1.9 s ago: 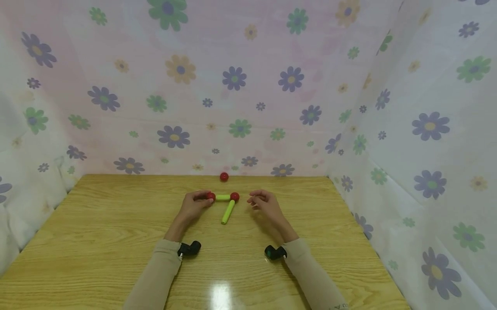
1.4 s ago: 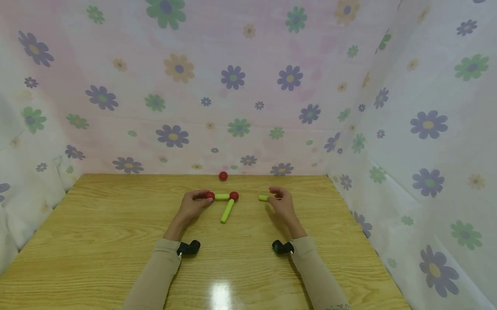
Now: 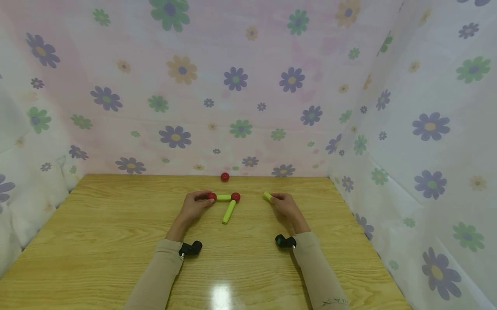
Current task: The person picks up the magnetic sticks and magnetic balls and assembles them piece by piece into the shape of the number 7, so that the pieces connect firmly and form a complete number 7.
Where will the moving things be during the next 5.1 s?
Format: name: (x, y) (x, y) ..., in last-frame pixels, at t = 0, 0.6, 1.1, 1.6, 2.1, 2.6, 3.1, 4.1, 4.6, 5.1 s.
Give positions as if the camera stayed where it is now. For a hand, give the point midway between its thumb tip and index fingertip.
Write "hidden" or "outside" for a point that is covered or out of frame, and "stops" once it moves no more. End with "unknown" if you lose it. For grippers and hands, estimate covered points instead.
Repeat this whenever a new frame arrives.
short yellow-green magnetic stick: (269, 197) (268, 199) (269, 199) (263, 205) (251, 220) (236, 231) (231, 230) (229, 229) (229, 229) (225, 233)
right hand: (276, 197) (275, 199) (275, 199) (268, 207) (256, 223) (240, 232) (235, 230) (233, 228) (232, 227) (228, 232)

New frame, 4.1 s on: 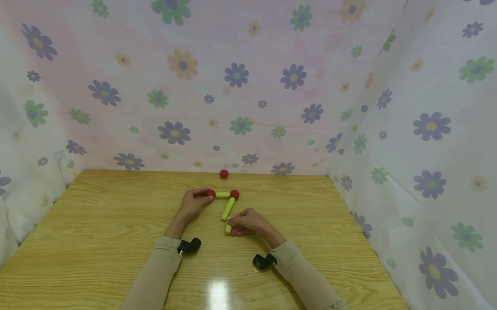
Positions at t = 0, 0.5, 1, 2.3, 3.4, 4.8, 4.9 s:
7-shaped assembly of green sticks and red balls: (228, 195) (228, 195) (228, 196) (229, 195) (235, 190) stops
left hand: (216, 193) (216, 193) (215, 194) (216, 194) (221, 189) (226, 175) (225, 174)

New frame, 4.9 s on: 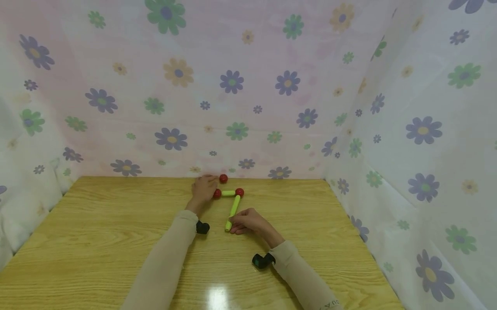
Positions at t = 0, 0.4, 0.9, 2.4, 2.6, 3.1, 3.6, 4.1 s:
red magnetic ball: (224, 178) (223, 179) (213, 179) (206, 181) (206, 187) (209, 199) (212, 210) (219, 224)
left hand: (222, 179) (229, 179) (215, 179) (213, 180) (212, 186) (215, 199) (219, 211) (227, 225)

